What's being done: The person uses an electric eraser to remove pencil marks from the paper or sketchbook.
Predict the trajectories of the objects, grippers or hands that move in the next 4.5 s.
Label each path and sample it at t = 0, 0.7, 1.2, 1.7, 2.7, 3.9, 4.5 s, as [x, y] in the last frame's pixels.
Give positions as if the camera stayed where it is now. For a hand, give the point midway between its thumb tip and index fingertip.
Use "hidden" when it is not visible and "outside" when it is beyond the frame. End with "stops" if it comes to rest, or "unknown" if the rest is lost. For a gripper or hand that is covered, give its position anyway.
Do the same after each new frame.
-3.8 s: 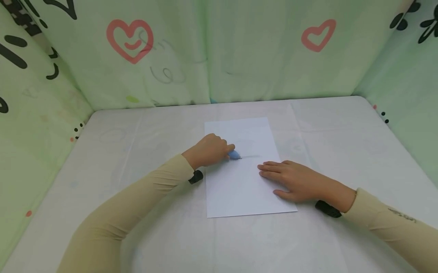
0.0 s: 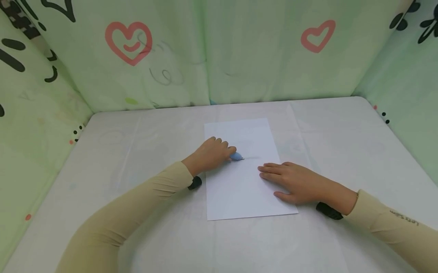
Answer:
blue electric eraser: [235, 156] [234, 157] [237, 155] [238, 154] [240, 155] [244, 156] [241, 153]

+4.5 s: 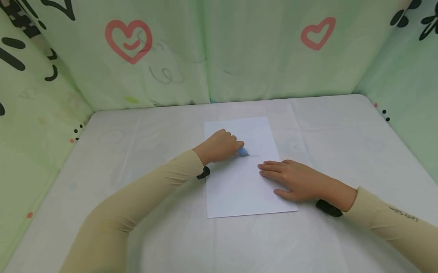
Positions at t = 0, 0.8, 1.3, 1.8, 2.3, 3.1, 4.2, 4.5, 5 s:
blue electric eraser: [242, 152] [243, 152] [244, 152] [245, 152] [246, 151] [247, 150] [252, 153] stops
left hand: [242, 151] [243, 151] [243, 151] [244, 152] [245, 151] [248, 151] [250, 151] stops

